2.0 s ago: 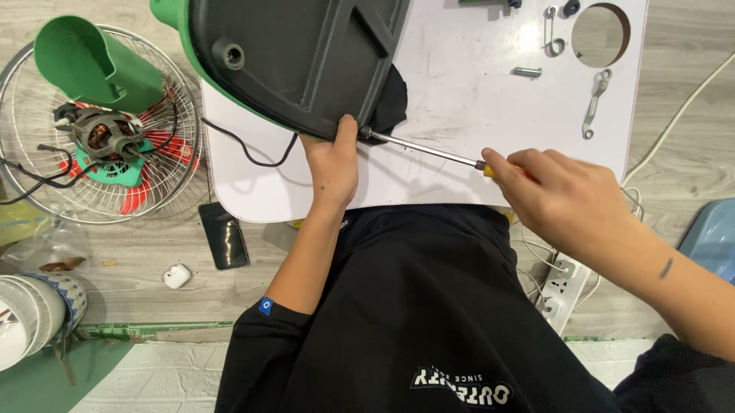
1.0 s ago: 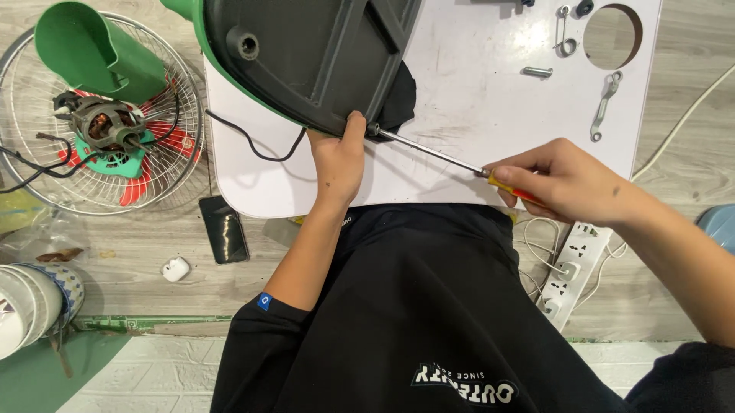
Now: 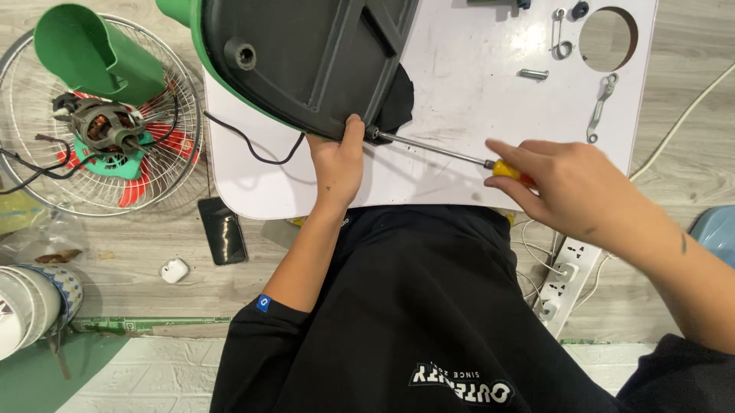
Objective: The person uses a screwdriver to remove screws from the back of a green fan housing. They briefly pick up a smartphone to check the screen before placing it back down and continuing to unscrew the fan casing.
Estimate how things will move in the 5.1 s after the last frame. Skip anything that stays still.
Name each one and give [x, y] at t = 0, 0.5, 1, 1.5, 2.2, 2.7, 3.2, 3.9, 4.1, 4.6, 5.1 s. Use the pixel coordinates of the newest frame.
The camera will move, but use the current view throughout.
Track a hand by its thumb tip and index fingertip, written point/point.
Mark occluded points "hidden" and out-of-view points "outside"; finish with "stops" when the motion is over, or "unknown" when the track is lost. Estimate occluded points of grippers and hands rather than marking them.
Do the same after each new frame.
green fan base with black underside: [304, 55] [306, 55] [304, 57] [305, 56] [306, 57] [306, 48] [304, 6] [331, 13] stops
red and yellow screwdriver: [487, 164] [486, 156] [484, 164] [480, 163] [457, 155] [482, 135] [492, 130] stops
small black rubber foot: [372, 134] [372, 134] [372, 134] [372, 134] [372, 134] [372, 134] [416, 138] [458, 170] [495, 171] [498, 178] [496, 183]
left hand: [354, 118]/[343, 107] [354, 117]/[341, 109] [354, 118]/[341, 108] [356, 120]/[331, 99] [358, 121]/[334, 101] [374, 117]/[333, 93] [369, 118]/[309, 84] [404, 182]/[393, 160] [447, 179]/[455, 159] [453, 190]/[458, 166] [458, 194]/[465, 167]
right hand: [493, 187]/[489, 145] [528, 157]/[494, 133] [497, 173]/[471, 144] [465, 160]/[461, 158] [431, 144]/[437, 145] [440, 126]/[430, 112] [388, 153]/[384, 149] [420, 181]/[424, 174] [457, 180]/[463, 175] stops

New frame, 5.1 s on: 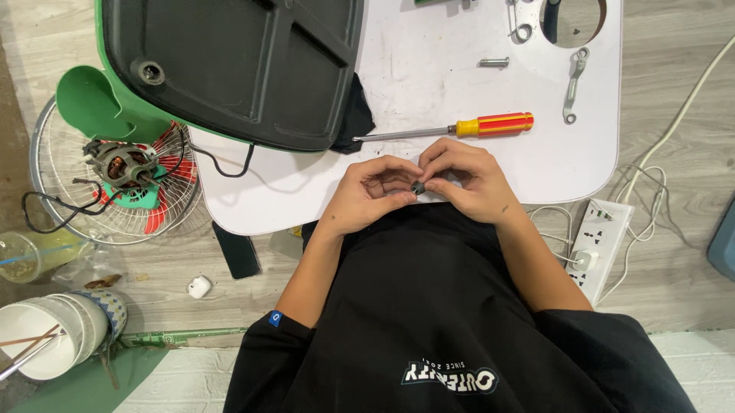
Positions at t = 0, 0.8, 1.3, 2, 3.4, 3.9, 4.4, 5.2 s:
small black rubber foot: [418, 187] [414, 192] [417, 177] outside hidden hidden outside outside
small black rubber foot: outside outside outside outside hidden [416, 171] [454, 131] outside
left hand: [418, 196]/[422, 170] [417, 195]/[421, 185] [410, 185]/[417, 161] [408, 183]/[416, 174] [413, 173]/[412, 147] [419, 180]/[421, 158] [415, 177]/[422, 150] [410, 178]/[421, 170]
right hand: [419, 182]/[422, 180] [421, 176]/[419, 179] [428, 165]/[428, 168] outside [411, 171]/[406, 168] [424, 165]/[415, 172] [479, 136]/[464, 145] outside

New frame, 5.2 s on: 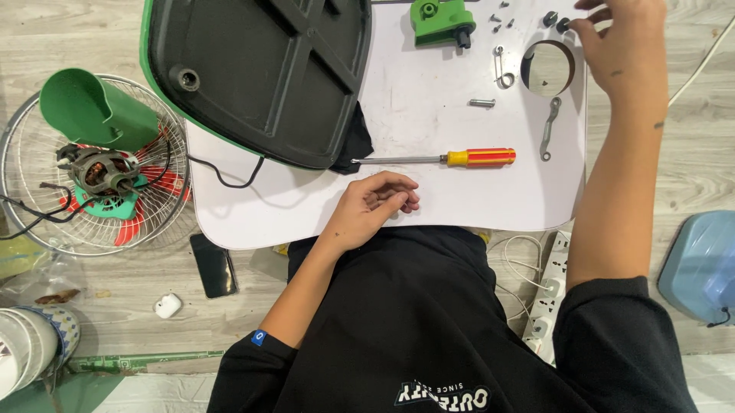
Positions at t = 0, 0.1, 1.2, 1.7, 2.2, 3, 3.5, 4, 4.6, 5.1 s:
green fan base with black underside: [258, 72] [258, 72] [258, 72] [258, 72] [248, 67] [232, 60] [286, 73] [328, 83] [283, 70] [247, 67]
red and yellow screwdriver: [440, 158] [440, 158] [440, 158] [440, 158] [439, 156] [453, 149] [497, 121] [442, 72] [435, 47] [406, 53]
black cloth: [356, 140] [356, 140] [356, 140] [356, 140] [356, 140] [337, 145] [288, 182] [288, 182] [341, 189] [428, 127]
left hand: [406, 196]/[415, 190] [405, 195]/[414, 188] [336, 186]/[343, 178] outside unknown
right hand: [581, 22]/[581, 6] [584, 17]/[590, 6] [554, 364]/[533, 383] [507, 256]/[498, 273] [463, 163]/[452, 148] [473, 159]/[467, 139] [481, 146]/[475, 122] [394, 90]/[412, 49] [384, 70]/[404, 38] [365, 66]/[379, 45]

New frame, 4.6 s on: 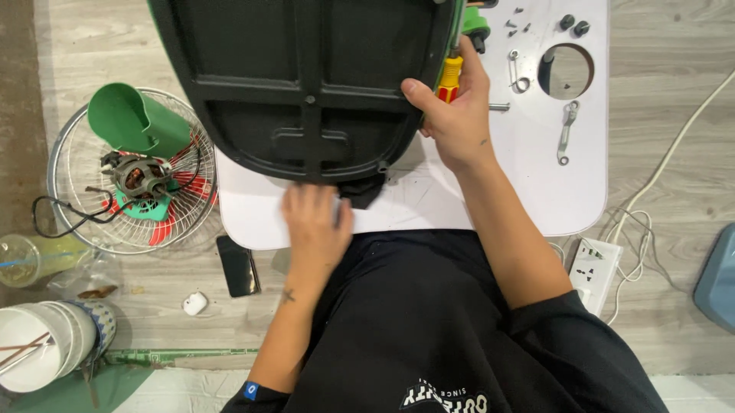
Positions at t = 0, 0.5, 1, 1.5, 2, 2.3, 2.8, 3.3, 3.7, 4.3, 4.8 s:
green fan base with black underside: [308, 80] [275, 79] [282, 91] [299, 97] [288, 109] [277, 118] [276, 120] [270, 125] [263, 121] [250, 119] [250, 114]
red and yellow screwdriver: [454, 55] [426, 62] [450, 85] [446, 179] [409, 229] [408, 228] [416, 217] [420, 200] [426, 200] [431, 202] [432, 194]
black cloth: [361, 193] [449, 131] stops
left hand: [345, 201]/[336, 186] [346, 189]/[326, 151] [322, 155]/[304, 133] [321, 162]/[294, 146] [318, 168]/[284, 151] [319, 165]/[285, 152] [322, 163]/[291, 150] [323, 167]/[286, 160] [324, 162]/[296, 152] stops
right hand: [403, 78]/[423, 47] [385, 75]/[398, 55] [430, 113]/[432, 75] [453, 211]/[443, 167] [429, 253]/[408, 222] [427, 251]/[406, 220] [433, 230]/[403, 214] [440, 225]/[415, 201] [465, 228]/[435, 190] [443, 222]/[426, 200] [465, 214]/[428, 186]

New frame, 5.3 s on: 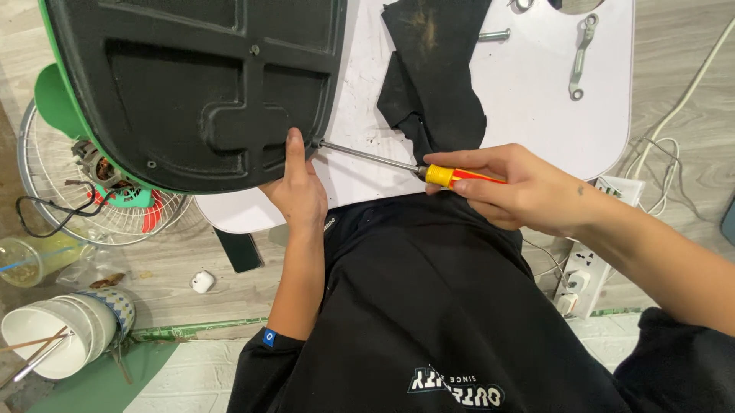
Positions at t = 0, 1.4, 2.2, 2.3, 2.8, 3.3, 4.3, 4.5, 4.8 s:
green fan base with black underside: [197, 87] [206, 89] [220, 85] [222, 82] stops
right hand: [456, 187]/[420, 166] [440, 177]/[423, 160] [449, 189]/[413, 160] [446, 184]/[414, 166] [448, 198]/[415, 178] [461, 175]/[424, 166] [445, 186]/[427, 169] [444, 194]/[426, 176] [443, 201]/[423, 172]

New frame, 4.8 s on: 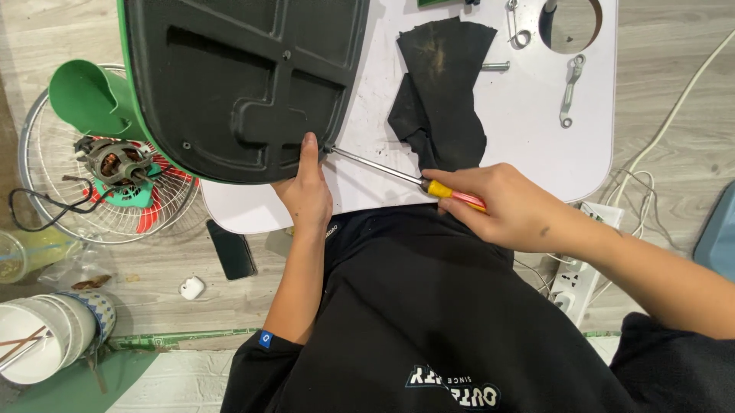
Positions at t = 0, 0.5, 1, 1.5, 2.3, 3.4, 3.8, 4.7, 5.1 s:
green fan base with black underside: [243, 83] [238, 81] [243, 75] [225, 76] [238, 80] [239, 81] [241, 84] [244, 83] [247, 82]
red and yellow screwdriver: [421, 182] [421, 181] [428, 173] [434, 155] [433, 161] [431, 170] [429, 170] [430, 173] [428, 180]
left hand: [310, 142]/[275, 129] [309, 140]/[276, 131] [312, 141]/[274, 131] [314, 133]/[277, 131] [319, 129]/[282, 128] stops
right hand: [445, 206]/[427, 179] [448, 195]/[425, 175] [472, 195]/[503, 171] [483, 172]/[535, 134] [477, 183]/[549, 145] [468, 195]/[448, 167] [461, 194]/[443, 165] [454, 194]/[438, 165] [447, 205]/[431, 171]

